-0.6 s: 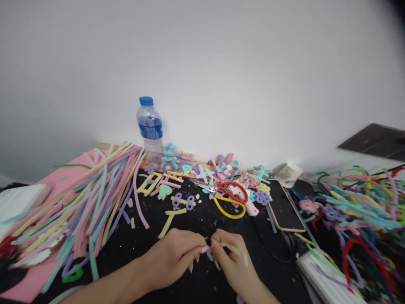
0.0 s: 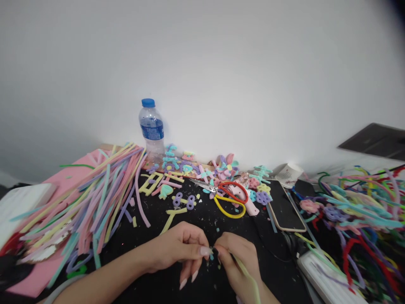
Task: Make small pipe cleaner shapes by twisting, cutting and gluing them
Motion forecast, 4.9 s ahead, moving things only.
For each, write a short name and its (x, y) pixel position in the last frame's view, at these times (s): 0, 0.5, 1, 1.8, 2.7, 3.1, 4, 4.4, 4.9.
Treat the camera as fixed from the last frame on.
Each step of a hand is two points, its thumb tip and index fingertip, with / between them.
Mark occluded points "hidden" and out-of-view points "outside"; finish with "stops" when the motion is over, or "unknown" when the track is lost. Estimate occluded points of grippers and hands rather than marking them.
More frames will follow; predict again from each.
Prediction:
pale yellow pipe cleaner: (216, 249) (210, 237) (207, 233) (207, 230) (214, 231) (216, 225) (212, 230) (208, 236) (207, 233)
left hand: (210, 250)/(205, 259) (206, 237)/(201, 247) (203, 235)/(199, 244) (204, 232)/(202, 242) (212, 266)/(211, 272) (208, 240)/(206, 250) (207, 229)/(205, 228) (209, 248)/(204, 247) (208, 229)/(197, 248)
right hand: (217, 244)/(215, 260) (227, 225)/(227, 245) (236, 213)/(236, 231) (234, 215)/(233, 222) (216, 229)/(220, 235) (221, 222)/(225, 233) (216, 224)/(218, 231) (213, 230)/(215, 237) (214, 227)/(214, 238)

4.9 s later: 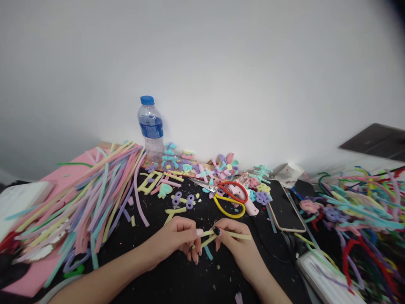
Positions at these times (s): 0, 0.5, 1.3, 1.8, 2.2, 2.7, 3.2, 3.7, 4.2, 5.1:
pale yellow pipe cleaner: (207, 234) (207, 233) (209, 229) (209, 231) (205, 228) (206, 225) (205, 228) (205, 230) (206, 231) (203, 238)
left hand: (207, 230)/(196, 249) (207, 234)/(195, 244) (204, 222)/(199, 235) (207, 236)/(212, 246) (197, 230)/(208, 217) (197, 228)/(204, 216) (192, 230)/(209, 219) (195, 229)/(204, 221) (196, 231)/(207, 225) (201, 236)/(202, 247)
right hand: (214, 228)/(213, 238) (217, 223)/(221, 236) (218, 226)/(219, 229) (214, 232)/(214, 234) (213, 235)/(211, 238) (219, 227)/(218, 229) (210, 234)/(203, 228) (208, 239)/(200, 223) (215, 228)/(209, 237) (210, 233)/(211, 248)

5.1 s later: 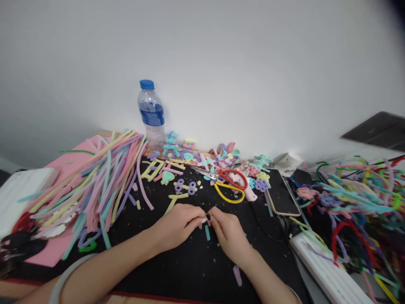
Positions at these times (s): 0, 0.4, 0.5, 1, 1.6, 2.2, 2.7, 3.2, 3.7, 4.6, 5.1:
pale yellow pipe cleaner: (205, 220) (202, 217) (205, 212) (201, 210) (200, 213) (199, 213) (194, 220) (186, 216) (183, 218) (198, 208) (199, 213)
left hand: (203, 218)/(204, 227) (207, 209)/(207, 214) (205, 207)/(210, 204) (205, 209)/(198, 217) (205, 206)/(201, 209) (201, 200)/(199, 207) (203, 202)/(198, 211) (174, 202)/(162, 214) (175, 199)/(165, 212) (200, 199)/(195, 208) (200, 206)/(195, 217)
right hand: (211, 216)/(212, 228) (212, 212)/(211, 225) (215, 208)/(214, 223) (207, 217)/(202, 227) (206, 221)/(200, 228) (208, 224)/(201, 222) (209, 224)/(197, 225) (198, 220)/(194, 225) (195, 221)/(192, 227) (207, 214)/(204, 219) (209, 219)/(205, 226)

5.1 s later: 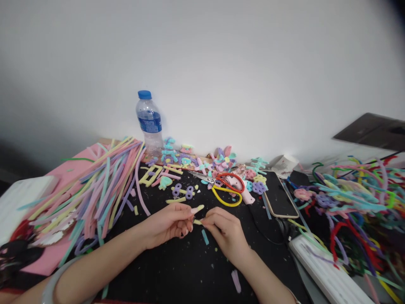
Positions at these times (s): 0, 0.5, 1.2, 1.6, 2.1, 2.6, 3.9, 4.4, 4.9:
pale yellow pipe cleaner: (196, 217) (202, 235) (201, 241) (196, 213) (198, 213) (200, 213) (207, 227) (201, 207) (200, 199)
left hand: (197, 210)/(192, 220) (204, 230)/(194, 241) (206, 231)/(193, 244) (195, 201)/(196, 214) (199, 205)/(195, 216) (201, 213)/(191, 221) (203, 220)/(201, 228) (195, 204)/(196, 210) (193, 199)/(193, 205)
right hand: (205, 222)/(202, 229) (206, 222)/(211, 237) (210, 221)/(214, 239) (211, 216)/(208, 221) (210, 217)/(206, 217) (229, 201)/(228, 205) (224, 203)/(219, 206) (245, 194)/(246, 183) (247, 196)/(249, 180)

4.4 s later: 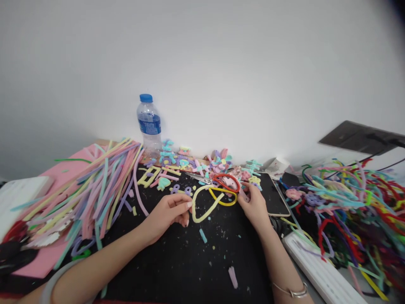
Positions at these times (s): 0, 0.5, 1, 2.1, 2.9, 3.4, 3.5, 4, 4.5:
pale yellow pipe cleaner: (199, 205) (198, 198) (194, 191) (194, 193) (194, 193) (193, 192) (192, 191) (191, 188) (189, 186)
pink hot glue gun: (238, 187) (240, 184) (272, 171) (225, 205) stops
left hand: (194, 203)/(194, 209) (192, 198)/(192, 204) (187, 193)/(188, 198) (187, 202)/(189, 207) (186, 201)/(188, 206) (185, 198)/(187, 202) (185, 197)/(187, 202) (183, 194)/(184, 198) (182, 192)/(183, 196)
right hand: (241, 194)/(241, 183) (242, 195)/(244, 181) (259, 188)/(264, 177) (218, 213)/(221, 223) (217, 213)/(224, 227) stops

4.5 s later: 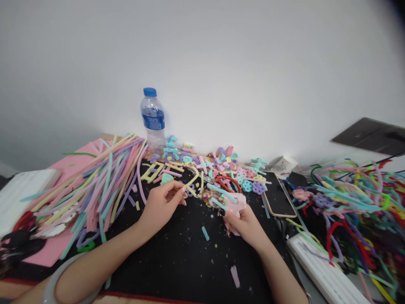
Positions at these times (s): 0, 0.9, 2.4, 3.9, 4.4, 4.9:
right hand: (221, 212)/(230, 226) (223, 211)/(231, 224) (222, 212)/(230, 225) (225, 208)/(233, 225) stops

